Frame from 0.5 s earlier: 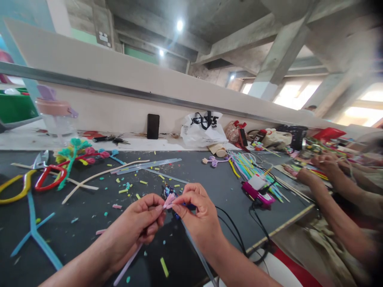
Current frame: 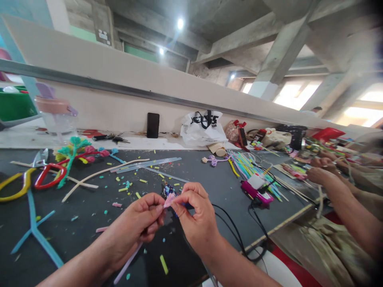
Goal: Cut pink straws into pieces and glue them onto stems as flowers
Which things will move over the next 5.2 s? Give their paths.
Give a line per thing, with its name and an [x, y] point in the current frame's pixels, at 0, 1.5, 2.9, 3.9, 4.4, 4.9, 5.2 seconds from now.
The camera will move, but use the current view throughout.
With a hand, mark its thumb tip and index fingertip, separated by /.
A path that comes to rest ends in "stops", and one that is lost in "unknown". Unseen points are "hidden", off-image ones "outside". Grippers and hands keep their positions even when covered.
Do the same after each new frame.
pink flower on lilac stem: [148, 233] [145, 233] [143, 234] [144, 241] [141, 244] [141, 244] [146, 230]
left hand: [197, 205]/[195, 210] [197, 201]/[194, 211] [198, 202]/[193, 214] [199, 209]/[195, 220] [199, 215]/[191, 224] [199, 214]/[191, 223] [198, 205]/[196, 213]
right hand: [208, 200]/[207, 204] [207, 202]/[208, 193] [208, 201]/[208, 186] [205, 211]/[200, 208] [203, 214]/[201, 214] [203, 216]/[201, 217] [209, 210]/[204, 188]

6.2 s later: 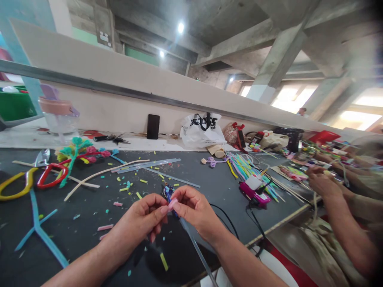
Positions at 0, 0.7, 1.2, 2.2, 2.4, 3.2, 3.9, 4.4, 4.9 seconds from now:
pink flower on lilac stem: [154, 226] [139, 216] [138, 218] [135, 219] [135, 220] [131, 222] [116, 208] [116, 210] [116, 211]
blue hot glue gun: [174, 198] [177, 198] [182, 206] [171, 215] [170, 216] [172, 212] [181, 200] [176, 205] [188, 202]
short pink straw piece: hidden hidden hidden hidden hidden hidden [132, 217] [132, 217] [141, 211]
left hand: [202, 204]/[198, 212] [184, 188]/[182, 195] [182, 187]/[181, 192] [181, 188]/[181, 194] [181, 190]/[179, 195] [181, 189]/[178, 194] [163, 176]/[160, 180] [165, 176]/[161, 180] [167, 177]/[164, 181]
right hand: [204, 204]/[204, 199] [219, 203]/[209, 189] [211, 211]/[208, 202] [206, 217]/[205, 211] [205, 216]/[207, 214] [207, 215]/[206, 209] [224, 204]/[217, 195] [213, 198]/[206, 193] [174, 207]/[171, 211]

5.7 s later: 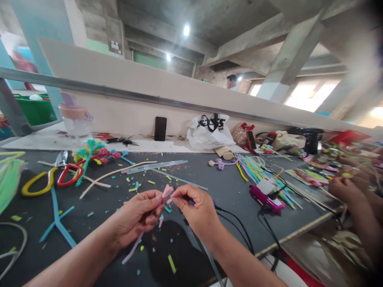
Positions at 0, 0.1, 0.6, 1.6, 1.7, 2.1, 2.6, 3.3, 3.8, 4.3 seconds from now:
pink flower on lilac stem: [148, 223] [150, 223] [149, 226] [149, 223] [149, 222] [149, 219] [147, 220] [153, 215] [153, 217] [157, 211]
left hand: [194, 196]/[189, 204] [195, 197]/[189, 206] [197, 198]/[193, 206] [200, 199]/[193, 206] [200, 199]/[194, 205] [200, 196]/[195, 202] [202, 201]/[197, 208] [201, 204]/[197, 207] [198, 207]/[195, 208] [202, 203]/[195, 209]
right hand: [204, 197]/[204, 199] [205, 195]/[206, 198] [206, 195]/[205, 199] [206, 195]/[205, 200] [206, 196]/[205, 199] [211, 193]/[207, 186] [204, 199]/[199, 191] [202, 200]/[203, 199] [201, 200]/[202, 200] [205, 194]/[204, 194]

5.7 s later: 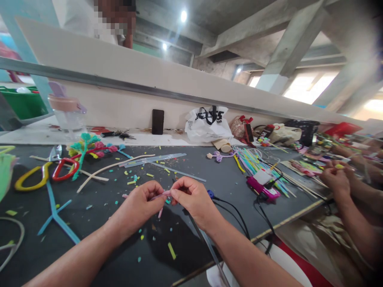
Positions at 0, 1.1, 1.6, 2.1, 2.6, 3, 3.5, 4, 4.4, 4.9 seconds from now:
pink flower on lilac stem: [156, 199] [156, 201] [155, 201] [151, 211] [136, 203] [131, 198] [139, 212] [144, 216] [144, 221] [149, 209]
short pink straw piece: [160, 212] [160, 212] [160, 212] [160, 212] [160, 212] [157, 218] [162, 202] [167, 224] stops
left hand: [200, 193]/[194, 200] [196, 202]/[194, 205] [196, 200]/[195, 203] [201, 193]/[195, 207] [180, 178]/[180, 180] [173, 173]/[174, 173] [190, 186]/[187, 191] [193, 190]/[192, 196] [198, 196]/[198, 199] [202, 193]/[195, 194]
right hand: [202, 190]/[203, 191] [203, 193]/[206, 191] [202, 193]/[205, 192] [202, 197]/[204, 195] [206, 189]/[202, 184] [192, 212]/[190, 216] [198, 201]/[194, 203] [205, 189]/[203, 174] [200, 192]/[198, 191] [199, 191]/[201, 191]

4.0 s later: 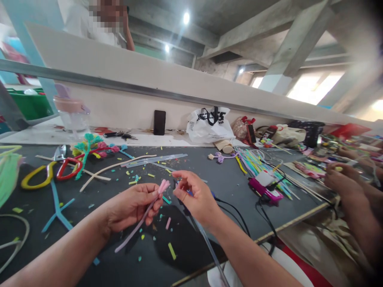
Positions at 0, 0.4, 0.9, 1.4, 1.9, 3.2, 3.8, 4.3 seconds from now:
pink flower on lilac stem: [145, 215] [146, 220] [151, 208] [145, 213] [142, 220] [145, 211] [142, 208] [136, 207]
blue hot glue gun: [197, 195] [197, 195] [197, 195] [197, 195] [197, 195] [186, 196] [184, 195] [188, 196]
left hand: [194, 191]/[193, 196] [199, 196]/[199, 199] [203, 194]/[196, 195] [198, 190]/[198, 194] [200, 193]/[196, 200] [193, 190]/[188, 196] [193, 182]/[187, 188] [188, 176]/[183, 182]
right hand: [206, 190]/[204, 175] [201, 192]/[199, 191] [200, 191]/[202, 191] [201, 193]/[202, 192] [204, 197]/[201, 199] [236, 202]/[224, 188] [218, 202]/[214, 191] [221, 191]/[218, 183]

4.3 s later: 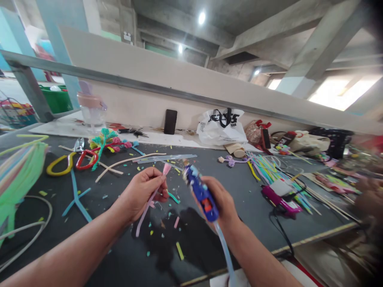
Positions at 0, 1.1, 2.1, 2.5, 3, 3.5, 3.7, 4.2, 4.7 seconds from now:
pink flower on lilac stem: [150, 199] [152, 196] [152, 196] [144, 185] [141, 189] [155, 203] [156, 208] [161, 213] [160, 215]
blue hot glue gun: [202, 194] [191, 202] [195, 195] [197, 189] [196, 192] [198, 185] stops
short pink straw piece: [177, 222] [177, 222] [177, 222] [177, 222] [177, 222] [180, 206] [196, 190] [191, 199] [188, 199]
left hand: [200, 174]/[195, 180] [200, 174]/[195, 181] [200, 174]/[195, 180] [183, 163]/[180, 167] [187, 164]/[182, 169] [205, 185]/[199, 191] [208, 189]/[201, 195] [212, 203]/[205, 208] [213, 206]/[206, 211]
right hand: [232, 193]/[229, 184] [222, 208]/[223, 204] [226, 202]/[226, 198] [237, 193]/[233, 187] [238, 196]/[230, 189] [219, 204]/[217, 210] [230, 190]/[227, 190] [231, 196]/[225, 203] [229, 202]/[219, 205]

